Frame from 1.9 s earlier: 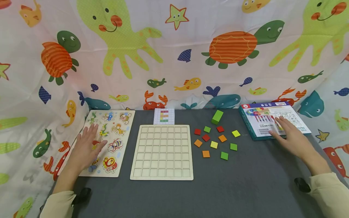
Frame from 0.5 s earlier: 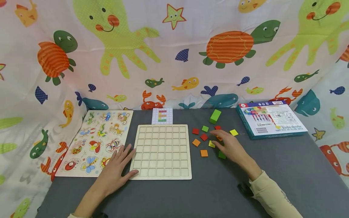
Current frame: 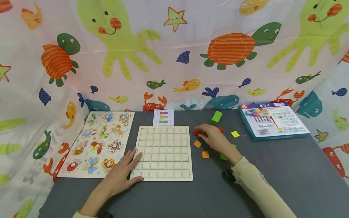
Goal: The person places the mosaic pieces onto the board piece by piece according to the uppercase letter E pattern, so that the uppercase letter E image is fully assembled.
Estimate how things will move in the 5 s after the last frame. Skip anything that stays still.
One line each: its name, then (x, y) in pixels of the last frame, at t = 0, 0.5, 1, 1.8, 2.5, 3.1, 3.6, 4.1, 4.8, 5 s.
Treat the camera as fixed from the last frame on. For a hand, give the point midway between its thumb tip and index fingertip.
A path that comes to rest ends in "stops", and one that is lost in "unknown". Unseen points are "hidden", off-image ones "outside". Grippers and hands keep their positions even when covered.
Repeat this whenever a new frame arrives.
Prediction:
red square tile: (196, 132) (196, 132) (197, 132) (183, 131) (157, 136) stops
right hand: (198, 132) (194, 130) (195, 131) (180, 128) (155, 133) (157, 134) (184, 129) (205, 136) (203, 135) (198, 133)

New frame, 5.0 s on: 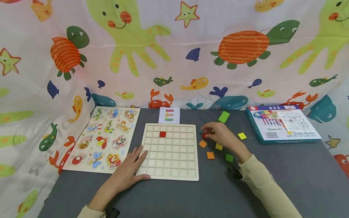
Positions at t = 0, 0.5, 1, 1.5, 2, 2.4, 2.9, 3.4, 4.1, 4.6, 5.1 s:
red square tile: (206, 136) (183, 136) (169, 134) stops
red square tile: (226, 131) (226, 131) (226, 131) (226, 131) (226, 131) (226, 131) (225, 131) (227, 130) (213, 132) (189, 135) (176, 135)
right hand: (204, 133) (182, 132) (169, 131) (169, 132) (183, 126) (210, 128) (226, 129) (227, 129) (214, 127) (189, 130) (177, 131)

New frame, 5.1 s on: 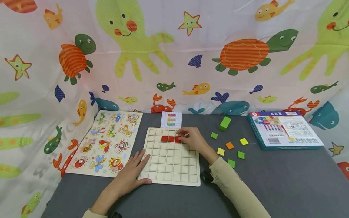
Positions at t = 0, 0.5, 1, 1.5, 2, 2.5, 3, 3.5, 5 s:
yellow square tile: (221, 151) (221, 151) (221, 151) (221, 151) (220, 150) (220, 152) (216, 149) (194, 147) (163, 146)
right hand: (179, 135) (178, 137) (188, 134) (214, 142) (217, 149) (217, 149) (213, 145) (190, 144) (162, 143)

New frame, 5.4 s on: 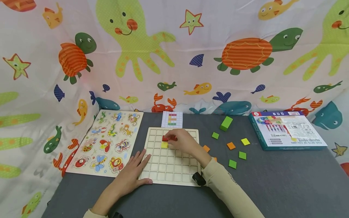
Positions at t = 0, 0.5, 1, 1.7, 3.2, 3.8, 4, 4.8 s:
orange square tile: (206, 148) (206, 148) (209, 152) (206, 150) (163, 152) stops
right hand: (168, 140) (200, 145) (206, 149) (203, 148) (162, 149) (175, 146) (188, 148) (213, 159)

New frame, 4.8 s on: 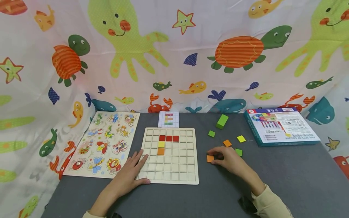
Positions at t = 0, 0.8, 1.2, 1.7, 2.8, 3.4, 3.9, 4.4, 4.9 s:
orange square tile: (210, 159) (192, 154) (176, 150) (168, 152) stops
orange square tile: (227, 143) (227, 143) (227, 143) (227, 143) hidden (227, 144) (207, 148) (195, 148) (176, 149)
right hand: (210, 157) (191, 151) (175, 147) (168, 148) (220, 139) (226, 141) (207, 143) (192, 143) (175, 144)

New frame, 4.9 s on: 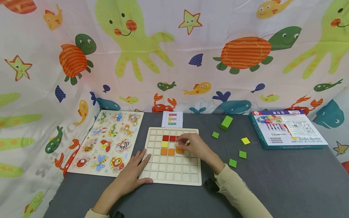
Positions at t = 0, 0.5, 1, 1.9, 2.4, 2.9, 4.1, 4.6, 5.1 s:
yellow square tile: (245, 140) (245, 140) (245, 140) (243, 144) (223, 141) (198, 141) (164, 156) (163, 159) (163, 158)
right hand: (178, 145) (178, 149) (206, 138) (242, 140) (223, 137) (199, 137) (163, 152) (162, 155) (170, 148)

